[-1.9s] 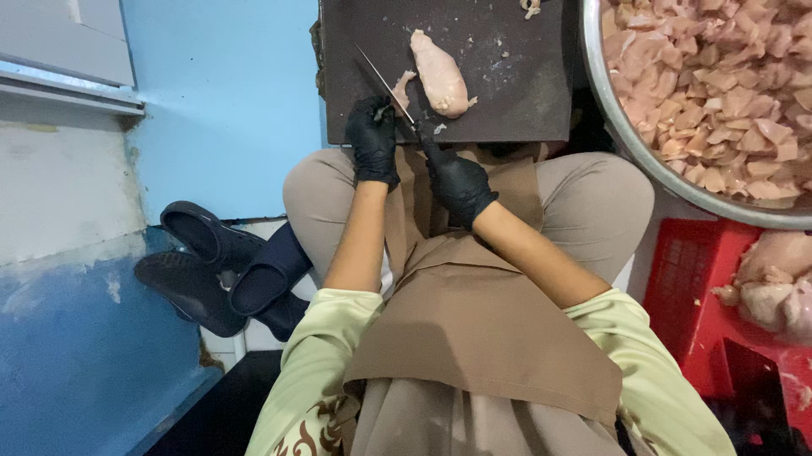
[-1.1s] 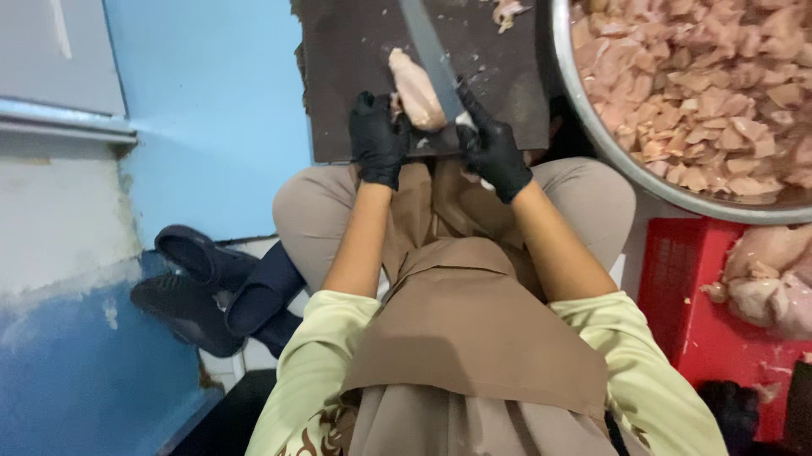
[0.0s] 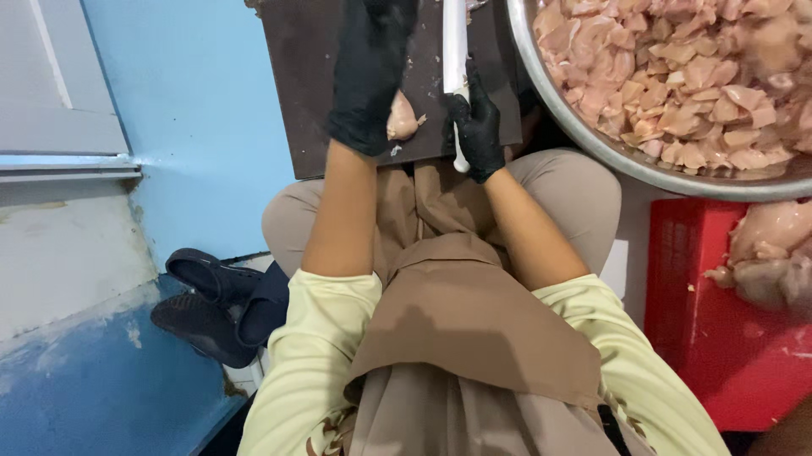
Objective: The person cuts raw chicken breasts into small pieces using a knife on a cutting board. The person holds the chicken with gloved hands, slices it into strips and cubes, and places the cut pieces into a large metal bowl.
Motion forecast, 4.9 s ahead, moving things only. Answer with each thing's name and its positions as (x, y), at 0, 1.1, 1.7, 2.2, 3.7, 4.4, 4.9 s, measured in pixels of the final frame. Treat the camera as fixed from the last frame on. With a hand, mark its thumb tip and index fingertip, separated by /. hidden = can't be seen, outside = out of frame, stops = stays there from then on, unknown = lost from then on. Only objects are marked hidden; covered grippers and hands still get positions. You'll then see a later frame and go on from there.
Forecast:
white-handled knife: (455, 66) (398, 78) (349, 127) (399, 126) (430, 79) (399, 72) (435, 123)
raw chicken breast: (401, 117) (401, 117) (401, 117) (401, 117) (385, 102) (352, 117) (354, 122)
left hand: (415, 46)/(398, 22) (377, 143)/(371, 134) (374, 146)/(367, 146) (333, 95)/(328, 88) (397, 105)/(392, 78) (401, 103)/(398, 88) (404, 101)/(399, 82)
right hand: (453, 104)/(468, 63) (422, 138)/(422, 102) (397, 172)/(367, 140) (432, 169)/(427, 134) (451, 143)/(447, 105) (423, 136)/(419, 91) (463, 182)/(458, 147)

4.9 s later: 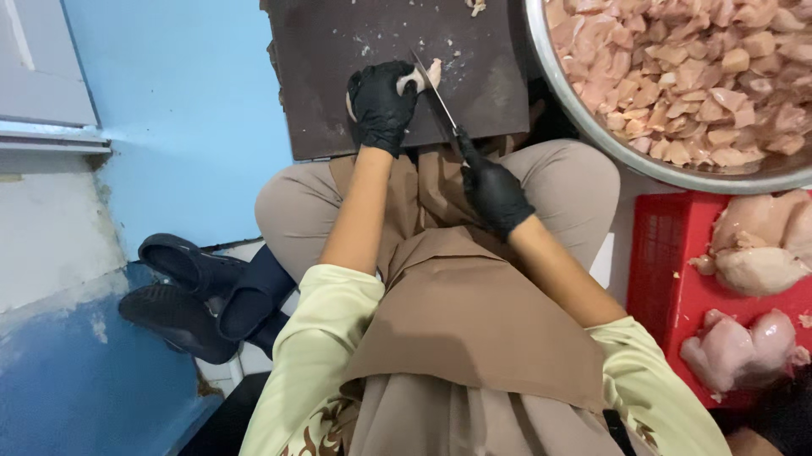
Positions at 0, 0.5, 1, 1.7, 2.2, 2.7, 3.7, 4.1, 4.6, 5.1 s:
white-handled knife: (443, 108) (499, 78) (496, 78) (477, 79) (416, 86) (411, 98) (397, 73) (402, 83) (397, 65) (397, 64)
raw chicken breast: (388, 91) (416, 90) (416, 90) (386, 74) (384, 68) (378, 67) (362, 62) (364, 57) (367, 60) (368, 64)
small fatty chicken tip: (434, 73) (422, 61) hidden hidden hidden hidden hidden hidden hidden hidden
left hand: (413, 83)/(410, 64) (427, 57)/(427, 47) (420, 39)/(398, 16) (396, 87)/(377, 71) (386, 72)/(378, 50) (391, 75)/(379, 54) stops
right hand: (468, 169)/(465, 133) (496, 116)/(514, 77) (493, 120)/(510, 79) (486, 133)/(493, 86) (435, 156)/(434, 112) (429, 166)/(437, 132) (410, 130)/(421, 122) (414, 142)/(425, 133) (412, 118)/(426, 107) (412, 121)/(421, 118)

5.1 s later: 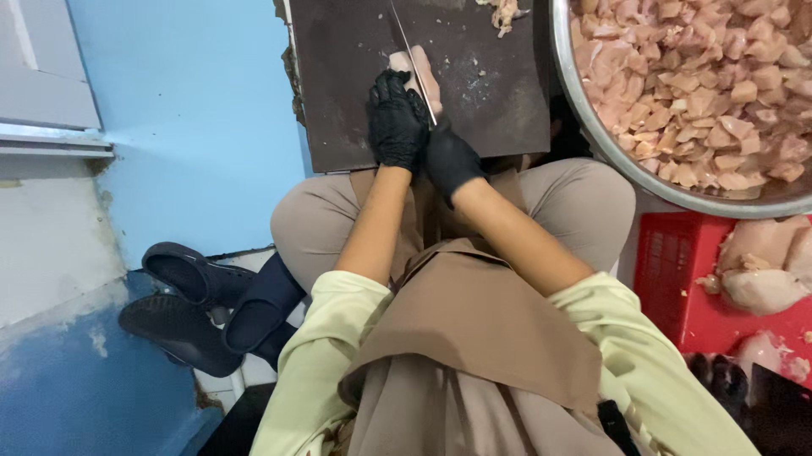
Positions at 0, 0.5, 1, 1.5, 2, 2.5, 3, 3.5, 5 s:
white-handled knife: (417, 79) (464, 80) (483, 88) (467, 93) (459, 90) (453, 91) (453, 89) (452, 100) (441, 99)
raw chicken breast: (410, 81) (414, 89) (421, 67) (416, 77) (421, 83) (428, 89) stops
long flat chicken slice: (428, 79) (473, 86) (465, 82) stops
left hand: (415, 93)/(402, 72) (406, 88)/(400, 68) (394, 93)/(409, 48) (411, 78)/(397, 51) (426, 111)/(414, 101) (421, 58)/(411, 33) (421, 67)/(417, 44) (424, 71)/(422, 50) (425, 68)/(416, 44)
right hand: (430, 134)/(439, 131) (466, 124)/(475, 114) (481, 133)/(479, 124) (472, 139)/(476, 130) (467, 143)/(472, 128) (464, 150)/(468, 119) (457, 146)/(467, 131) (458, 153)/(463, 147) (442, 146)/(455, 142)

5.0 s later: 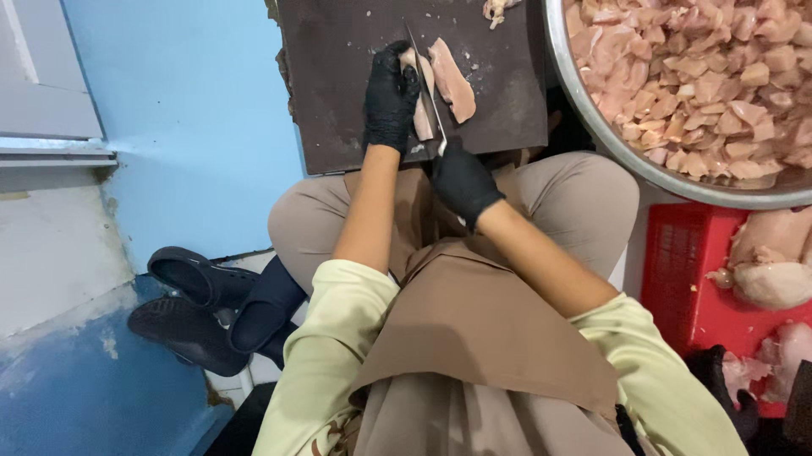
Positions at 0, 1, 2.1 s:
raw chicken breast: (419, 94) (420, 97) (371, 98)
left hand: (413, 70)/(403, 45) (412, 71)/(404, 47) (370, 86)/(364, 73)

